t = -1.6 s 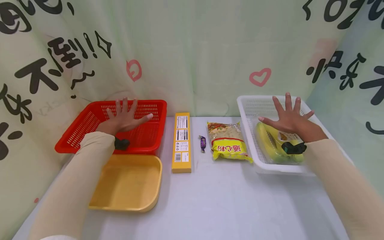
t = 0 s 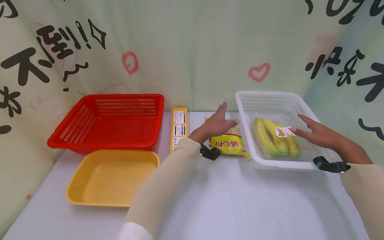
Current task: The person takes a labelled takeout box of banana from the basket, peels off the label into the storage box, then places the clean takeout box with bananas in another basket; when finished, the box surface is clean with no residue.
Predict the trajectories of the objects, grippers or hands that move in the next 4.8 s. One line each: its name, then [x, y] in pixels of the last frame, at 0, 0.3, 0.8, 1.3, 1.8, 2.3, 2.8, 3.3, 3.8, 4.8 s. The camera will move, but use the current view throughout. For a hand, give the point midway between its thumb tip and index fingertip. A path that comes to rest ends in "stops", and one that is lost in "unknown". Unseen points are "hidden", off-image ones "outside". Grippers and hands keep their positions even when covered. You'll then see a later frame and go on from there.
clear plastic box of bananas: [278, 137] [278, 137] [278, 137] [277, 137] [278, 135] [281, 131] [287, 125] [284, 125] [267, 133] [238, 153]
white banana sticker label: [285, 132] [285, 132] [285, 132] [281, 130] [281, 129] [287, 123] [296, 118] [294, 118] [278, 126] [249, 150]
left hand: [235, 111] [245, 117] [253, 125] [252, 126] [252, 126] [254, 126] [245, 123] [232, 107] [226, 100] [212, 133]
right hand: [295, 121] [300, 124] [301, 126] [299, 130] [299, 129] [306, 125] [313, 114] [306, 110] [288, 112] [256, 125]

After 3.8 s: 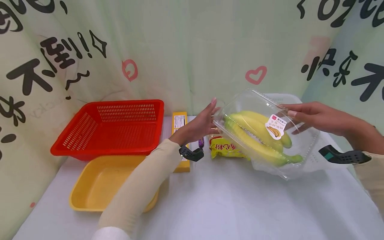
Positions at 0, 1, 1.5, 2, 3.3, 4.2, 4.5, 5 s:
clear plastic box of bananas: [265, 135] [237, 154] [229, 167] [220, 177] [213, 198] [214, 195] stops
white banana sticker label: [275, 127] [248, 151] [239, 164] [229, 173] [218, 192] stops
left hand: [224, 103] [212, 136] [199, 152] [190, 164] [180, 180] [181, 178] stops
right hand: [285, 113] [254, 127] [245, 137] [232, 146] [219, 164] [223, 161] [221, 173] [217, 179]

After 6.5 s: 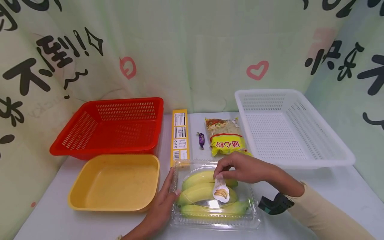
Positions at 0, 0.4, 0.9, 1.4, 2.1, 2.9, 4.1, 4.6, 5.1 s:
white banana sticker label: [221, 189] [222, 188] [221, 176] [220, 176] [210, 161] [188, 156] [156, 174] [146, 174] [142, 174]
right hand: [221, 177] [222, 175] [224, 168] [223, 168] [214, 155] [194, 149] [163, 163] [154, 165] [149, 167]

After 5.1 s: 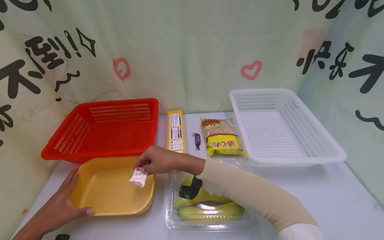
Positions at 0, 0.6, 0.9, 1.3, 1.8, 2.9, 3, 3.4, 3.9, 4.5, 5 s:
white banana sticker label: [139, 177] [147, 186] stops
left hand: [94, 185] [95, 184] [94, 184] [95, 184] [95, 184] [119, 178] [125, 179] [142, 183] [162, 195] [176, 200] [182, 202]
right hand: [145, 169] [142, 172] [143, 173] [145, 169] [158, 161] [191, 158] [196, 160] [212, 166] [227, 166] [232, 168] [234, 167]

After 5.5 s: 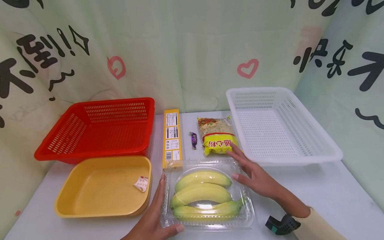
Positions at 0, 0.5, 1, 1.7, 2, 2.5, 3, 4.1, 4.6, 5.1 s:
clear plastic box of bananas: [206, 194] [207, 193] [204, 191] [196, 187] [194, 184] [190, 176] [184, 166] [159, 149] [149, 147] [140, 144]
left hand: [178, 196] [179, 193] [175, 193] [167, 189] [164, 187] [158, 180] [152, 171] [127, 151] [117, 148] [111, 148]
right hand: [233, 162] [233, 162] [231, 160] [226, 155] [223, 152] [221, 144] [216, 135] [195, 121] [193, 118] [185, 119]

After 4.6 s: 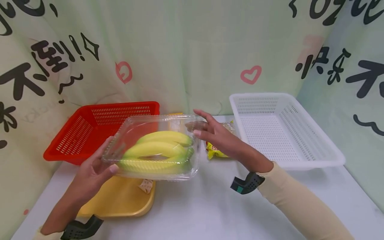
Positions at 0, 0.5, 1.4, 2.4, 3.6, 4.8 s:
clear plastic box of bananas: [155, 148] [147, 145] [135, 140] [130, 136] [124, 130] [112, 128]
left hand: [124, 149] [119, 149] [107, 143] [106, 140] [100, 133] [89, 131]
right hand: [198, 121] [190, 122] [180, 117] [175, 117] [164, 124] [147, 123]

